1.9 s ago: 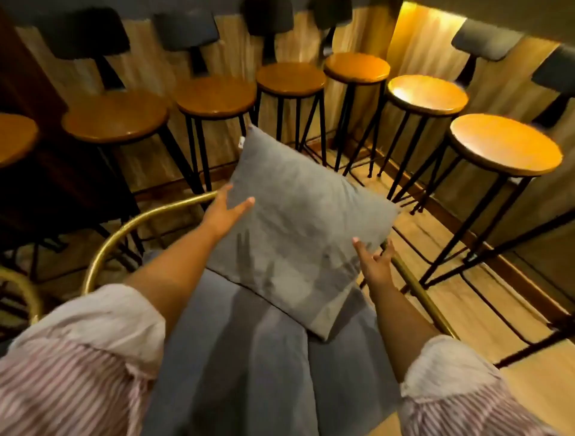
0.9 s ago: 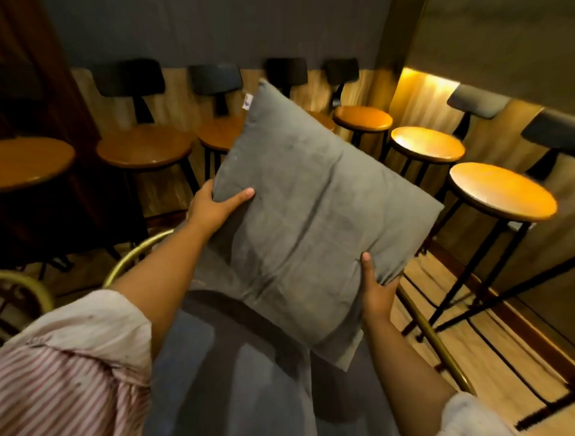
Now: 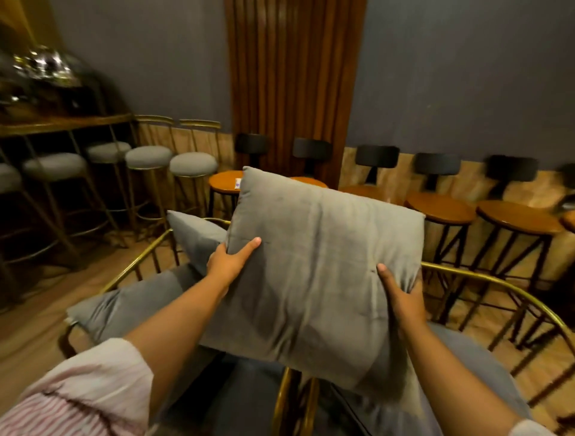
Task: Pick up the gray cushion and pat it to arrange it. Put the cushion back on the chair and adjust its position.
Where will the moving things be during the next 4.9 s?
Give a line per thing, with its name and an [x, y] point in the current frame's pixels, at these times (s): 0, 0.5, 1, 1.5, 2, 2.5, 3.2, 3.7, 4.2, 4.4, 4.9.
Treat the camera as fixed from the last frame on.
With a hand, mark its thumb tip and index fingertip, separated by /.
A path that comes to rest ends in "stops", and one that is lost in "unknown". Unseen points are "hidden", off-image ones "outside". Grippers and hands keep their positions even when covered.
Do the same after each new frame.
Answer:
gray cushion with white tag: [319, 279] [268, 251] [165, 244] [177, 275] [174, 276] [160, 260] stops
blue-gray cushion: [395, 418] [395, 418] [395, 418] [395, 418] [395, 418] [395, 418] [377, 377] [373, 397] [381, 384] [403, 393] outside
left hand: [257, 235]/[229, 241] [208, 208]/[187, 220] [78, 205]/[64, 224] [130, 257]/[103, 262] [128, 259]/[105, 261] [209, 245]/[205, 237] [389, 314]/[375, 300] [374, 305]/[354, 291] [387, 309]/[358, 293] [396, 324]/[364, 307] [404, 379]/[370, 348]
right hand: [379, 268]/[411, 259] [310, 218]/[335, 212] [180, 189]/[217, 184] [159, 235]/[177, 211] [165, 235]/[178, 217] [239, 244]/[248, 230] [460, 370]/[469, 376] [443, 380]/[462, 405] [463, 368]/[476, 392] [488, 364]/[501, 373] [496, 406]/[520, 414]

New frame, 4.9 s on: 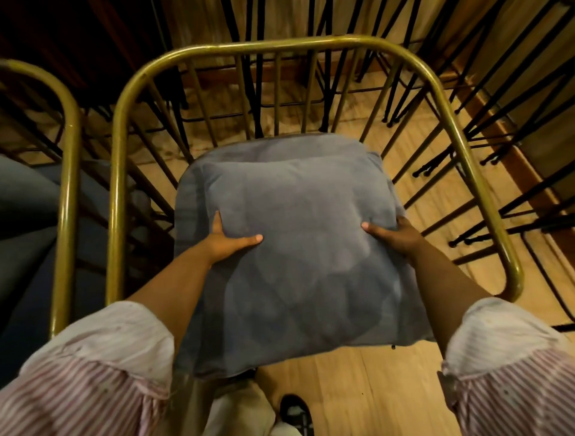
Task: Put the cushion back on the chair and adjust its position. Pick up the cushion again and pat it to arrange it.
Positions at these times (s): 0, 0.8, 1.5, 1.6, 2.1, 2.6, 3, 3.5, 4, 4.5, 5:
gray cushion with white tag: outside outside outside outside outside outside outside outside outside [171, 193] [288, 143]
blue-gray cushion: [305, 261] [291, 239] stops
left hand: [259, 235]/[216, 210] [244, 270]/[229, 244] unknown
right hand: [363, 219]/[387, 211] [311, 235]/[326, 216] outside unknown

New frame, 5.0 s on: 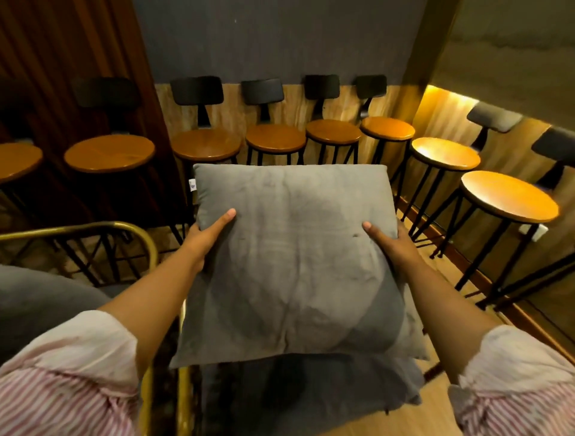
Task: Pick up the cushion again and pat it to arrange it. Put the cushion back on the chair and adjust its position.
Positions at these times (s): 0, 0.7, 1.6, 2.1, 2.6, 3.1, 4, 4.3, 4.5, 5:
gray cushion with white tag: [298, 261] [289, 198] [286, 221] [287, 227] [291, 233] stops
plump gray cushion: [36, 301] [36, 301] [36, 301] [36, 301] [36, 301] [36, 301] [41, 307] [97, 275] [99, 276] [90, 275]
left hand: [232, 209]/[211, 216] [266, 191]/[223, 170] [273, 224]/[237, 207] [270, 239]/[237, 218] [251, 233]/[242, 231] outside outside outside outside outside
right hand: [366, 222]/[380, 211] [336, 184]/[351, 166] [325, 224]/[340, 203] [326, 233]/[340, 219] [295, 224]/[294, 216] [101, 301]/[118, 276] outside [38, 241]/[87, 226] [58, 241]/[103, 230] [35, 277]/[73, 255]

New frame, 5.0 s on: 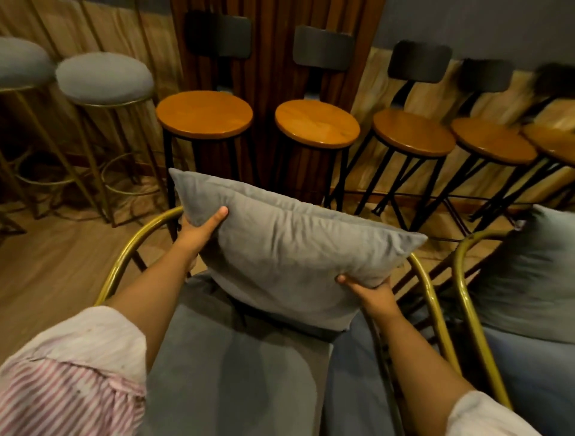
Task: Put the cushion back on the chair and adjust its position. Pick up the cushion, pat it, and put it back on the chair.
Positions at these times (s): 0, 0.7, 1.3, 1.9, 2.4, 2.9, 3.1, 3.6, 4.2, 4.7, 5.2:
plump gray cushion: [287, 252] [444, 265] outside outside outside outside stops
flat gray cushion: [234, 373] [234, 373] [234, 373] [234, 373] [234, 373] [234, 373] [234, 373] outside [246, 429] [271, 432] outside
left hand: [225, 205]/[191, 203] [413, 172]/[314, 101] outside outside outside outside/[415, 386] outside/[231, 430] [118, 420]/[104, 398] outside outside outside/[191, 426]
right hand: [342, 278]/[365, 256] outside outside outside outside outside/[542, 414] [408, 421]/[405, 397] [282, 416]/[317, 392] [301, 410]/[325, 362] outside/[370, 386] [345, 433]/[356, 405]

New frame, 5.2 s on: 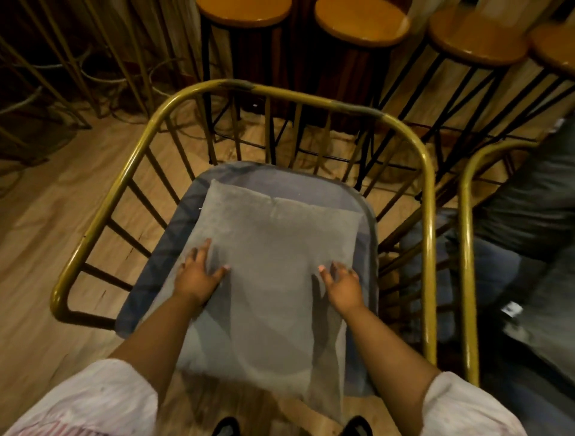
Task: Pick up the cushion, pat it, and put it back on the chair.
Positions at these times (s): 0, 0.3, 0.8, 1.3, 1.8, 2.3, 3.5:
plump gray cushion: [548, 324] [548, 324] [548, 324] outside outside [528, 195] [301, 129]
flat gray cushion: [265, 288] [319, 222] stops
left hand: [226, 263]/[204, 236] [331, 230]/[310, 200] outside outside outside outside/[504, 74] [265, 121]/[223, 81]
right hand: [320, 266]/[336, 259] [430, 241]/[440, 225] outside outside outside outside [340, 152]/[387, 130]

